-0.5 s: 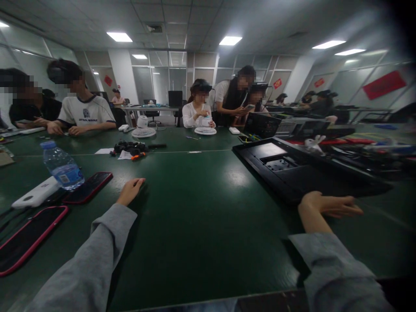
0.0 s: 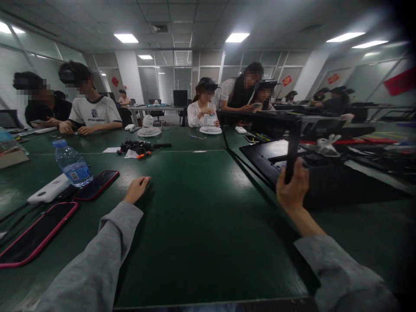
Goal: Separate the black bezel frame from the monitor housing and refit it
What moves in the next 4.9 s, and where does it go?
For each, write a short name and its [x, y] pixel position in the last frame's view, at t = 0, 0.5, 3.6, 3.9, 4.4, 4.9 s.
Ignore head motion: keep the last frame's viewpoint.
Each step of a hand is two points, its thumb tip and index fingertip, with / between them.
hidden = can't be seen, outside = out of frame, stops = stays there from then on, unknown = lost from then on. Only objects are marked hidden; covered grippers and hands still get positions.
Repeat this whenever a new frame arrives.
black rectangular bezel frame: [259, 152] [211, 164] [200, 146] [209, 144] [202, 164] [202, 170]
black plastic monitor housing: [309, 172] [309, 172] [247, 169] [208, 173] [202, 170] [202, 171]
left hand: [148, 178]/[151, 179] [155, 175]/[149, 168] [162, 179]/[157, 179] [161, 179]/[155, 178] [167, 189]/[162, 184] [165, 186]/[162, 183]

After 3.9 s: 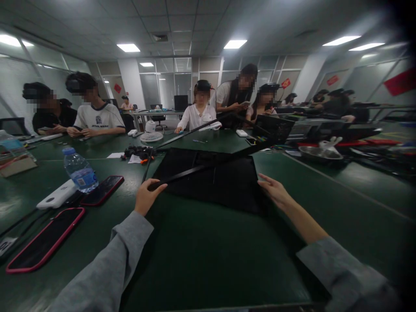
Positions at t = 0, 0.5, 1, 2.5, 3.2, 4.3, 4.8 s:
black rectangular bezel frame: [211, 149] [205, 169] [205, 174] stops
left hand: [165, 184]/[159, 182] [171, 193]/[166, 188] [169, 191]/[167, 188] [153, 185]/[151, 181] stops

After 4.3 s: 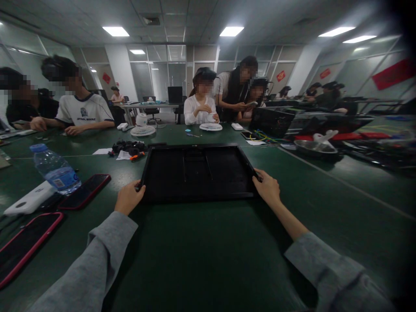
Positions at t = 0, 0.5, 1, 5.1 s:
black rectangular bezel frame: [198, 172] [197, 170] [197, 172] [253, 143]
black plastic monitor housing: [198, 173] [197, 172] [197, 173] [316, 173]
left hand: [144, 185]/[142, 181] [144, 186]/[142, 181] [146, 183]/[142, 181] [137, 178]/[140, 177]
right hand: [254, 176]/[254, 169] [254, 173]/[256, 167] [251, 174]/[253, 168] [288, 166]/[313, 152]

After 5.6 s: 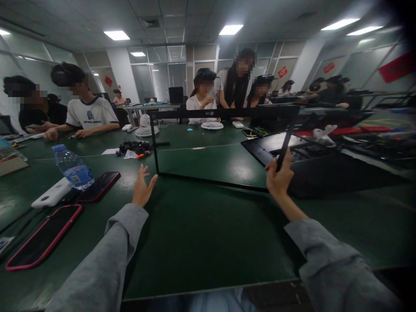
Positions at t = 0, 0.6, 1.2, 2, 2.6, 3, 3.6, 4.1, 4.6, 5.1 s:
black rectangular bezel frame: [220, 147] [210, 153] [199, 173] [198, 176] [199, 173] [198, 172] [199, 150] [200, 147] [201, 160] [199, 161]
black plastic monitor housing: [309, 165] [309, 165] [309, 165] [309, 165] [309, 165] [311, 164] [289, 163] [207, 167] [199, 161] [198, 163]
left hand: [157, 176]/[142, 162] [155, 175]/[144, 165] [149, 181]/[149, 179] [151, 180]/[149, 176] [170, 196]/[163, 193] [167, 191]/[157, 191] [160, 181]/[156, 181] [159, 179]/[152, 178] [164, 183]/[158, 179] [162, 184]/[159, 180]
right hand: [274, 160]/[286, 149] [266, 162]/[274, 151] [246, 176]/[247, 163] [249, 178]/[243, 166] [280, 169]/[287, 161] [325, 177]/[379, 172] [283, 179]/[310, 174] [242, 181]/[245, 165] [250, 166]/[250, 165] [247, 174]/[247, 170]

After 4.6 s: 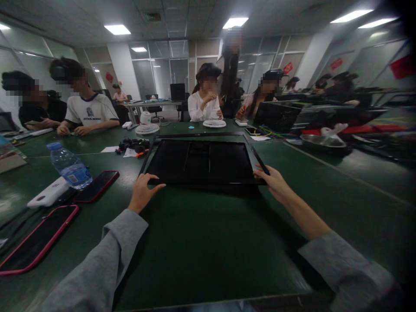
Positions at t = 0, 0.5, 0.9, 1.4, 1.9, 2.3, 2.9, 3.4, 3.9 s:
black rectangular bezel frame: [203, 159] [201, 160] [203, 165] [203, 165] [203, 165] [203, 165] [203, 166] [202, 167] [201, 172]
black plastic monitor housing: [201, 161] [200, 163] [203, 166] [203, 166] [203, 166] [203, 166] [202, 167] [202, 167] [201, 172]
left hand: [164, 184]/[158, 179] [162, 184]/[159, 180] [171, 194]/[165, 190] [172, 195]/[167, 189] [174, 196]/[170, 190] [155, 178]/[149, 174] [152, 179]/[151, 178] [153, 180]/[149, 178] [149, 178]/[145, 180]
right hand: [255, 167]/[255, 166] [252, 175]/[252, 171] [257, 176]/[255, 169] [258, 173]/[257, 167] [258, 172]/[258, 167] [258, 172]/[258, 166] [258, 172]/[258, 167] [258, 173]/[257, 167] [256, 178]/[255, 174]

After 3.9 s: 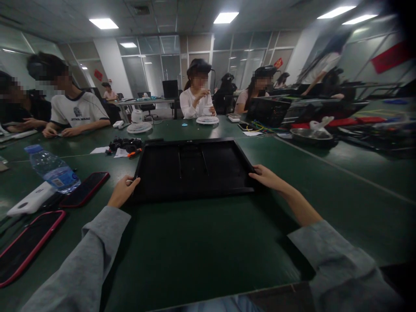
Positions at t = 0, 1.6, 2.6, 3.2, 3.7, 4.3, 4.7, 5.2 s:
black rectangular bezel frame: [194, 169] [290, 154] [237, 136] [196, 166] [193, 172] stops
black plastic monitor housing: [194, 170] [290, 155] [298, 156] stops
left hand: [140, 178]/[136, 181] [136, 179]/[137, 188] [137, 175]/[128, 171] [140, 177]/[140, 175] stops
right hand: [248, 173]/[247, 169] [313, 177]/[343, 180] [276, 154]/[301, 138] [247, 166]/[251, 156] [244, 171]/[241, 162] [244, 172]/[239, 164] stops

